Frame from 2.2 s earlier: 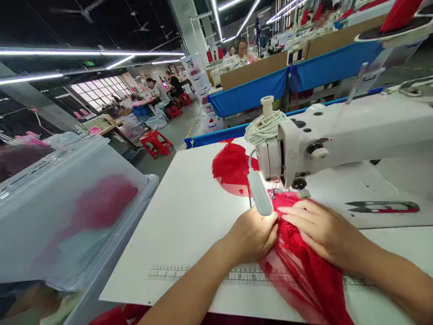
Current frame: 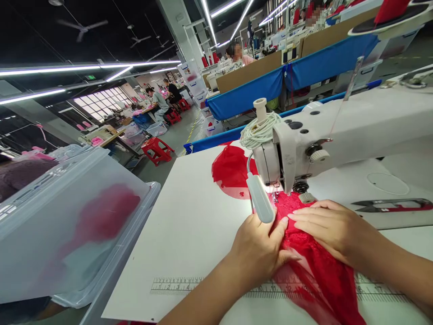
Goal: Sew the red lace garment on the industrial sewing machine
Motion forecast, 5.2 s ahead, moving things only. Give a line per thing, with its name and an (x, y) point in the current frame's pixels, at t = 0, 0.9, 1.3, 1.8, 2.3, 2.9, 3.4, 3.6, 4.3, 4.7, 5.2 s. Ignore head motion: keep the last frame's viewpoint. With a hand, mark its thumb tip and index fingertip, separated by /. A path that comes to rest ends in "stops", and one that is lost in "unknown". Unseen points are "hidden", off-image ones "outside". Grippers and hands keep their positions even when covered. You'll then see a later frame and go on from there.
red lace garment: (310, 255) (311, 252) (309, 251) (308, 251) (309, 253) (308, 248) (306, 243) (304, 242) (293, 236) (300, 248) (290, 233)
left hand: (307, 262)/(285, 220) (301, 252)/(282, 212) (299, 249)/(280, 210) (309, 254)/(279, 227) (304, 255)/(283, 217) (296, 244)/(280, 210) (292, 241)/(279, 207) (290, 242)/(280, 210) (245, 194)/(249, 194) (277, 250)/(273, 262) (278, 241)/(281, 240)
right hand: (312, 226)/(293, 231) (309, 221)/(291, 223) (310, 216)/(288, 215) (312, 224)/(290, 228) (311, 220)/(294, 226) (308, 216)/(291, 220) (308, 213)/(288, 215) (311, 215)/(287, 214) (312, 215)/(282, 209) (306, 232)/(295, 239) (322, 239)/(301, 236)

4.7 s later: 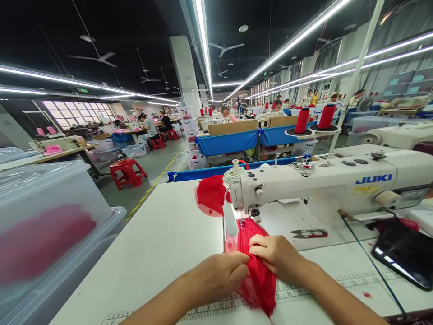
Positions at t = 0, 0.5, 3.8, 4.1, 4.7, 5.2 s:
red lace garment: (255, 264) (250, 253) (258, 232) (259, 229) (260, 230) (258, 242)
left hand: (239, 262)/(235, 276) (241, 261)/(243, 261) (239, 229)/(234, 235) (242, 234)/(236, 236) (253, 250)/(238, 234) (237, 235)/(236, 246)
right hand: (261, 252)/(253, 259) (270, 256)/(257, 255) (261, 222)/(260, 227) (262, 220)/(265, 227) (263, 218)/(272, 229) (263, 240)/(260, 240)

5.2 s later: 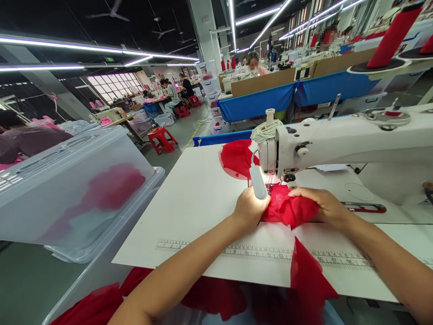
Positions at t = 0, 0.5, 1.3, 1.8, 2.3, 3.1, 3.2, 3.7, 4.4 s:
red lace garment: (286, 207) (282, 215) (278, 216) (280, 215) stops
left hand: (262, 198)/(261, 207) (266, 202)/(264, 213) (259, 203)/(264, 207) (263, 204)/(270, 204) (262, 202)/(268, 202) (264, 204)/(268, 207) (264, 205)/(268, 204) (262, 208)/(271, 203) (261, 207)/(272, 202)
right hand: (294, 206)/(289, 205) (300, 206)/(288, 214) (296, 205)/(280, 211) unknown

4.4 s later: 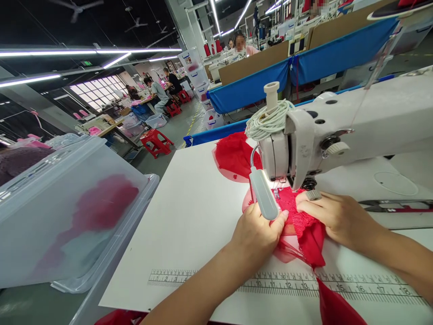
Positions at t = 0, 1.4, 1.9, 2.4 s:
red lace garment: (296, 225) (313, 206) (312, 201) (301, 227)
left hand: (270, 219)/(284, 211) (288, 225)/(282, 215) unknown

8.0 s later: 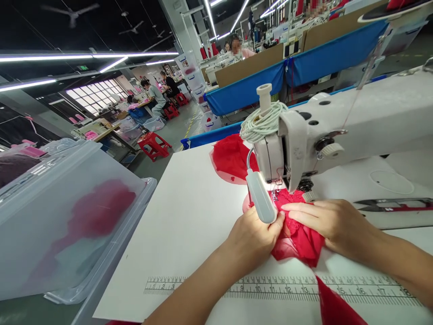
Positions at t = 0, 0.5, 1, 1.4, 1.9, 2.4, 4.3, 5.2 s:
red lace garment: (294, 228) (294, 227) (294, 225) (293, 225) (294, 222) (291, 216) (293, 220) (290, 217)
left hand: (274, 222)/(282, 214) (271, 221)/(281, 215) (269, 222)/(280, 215) (273, 225)/(281, 212) (276, 230)/(278, 239) (277, 224)/(276, 236) unknown
right hand: (319, 220)/(288, 217) (323, 221)/(291, 218) (320, 219)/(292, 218) (312, 218)/(289, 214) (310, 227)/(293, 230) (318, 222)/(290, 214) (297, 231)/(290, 227) (317, 227)/(295, 226)

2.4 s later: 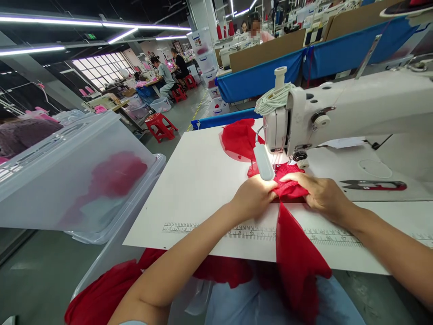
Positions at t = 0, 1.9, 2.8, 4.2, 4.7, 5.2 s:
right hand: (305, 190)/(284, 182) (287, 192)/(282, 190) (303, 194)/(286, 192) (305, 197)/(296, 200) unknown

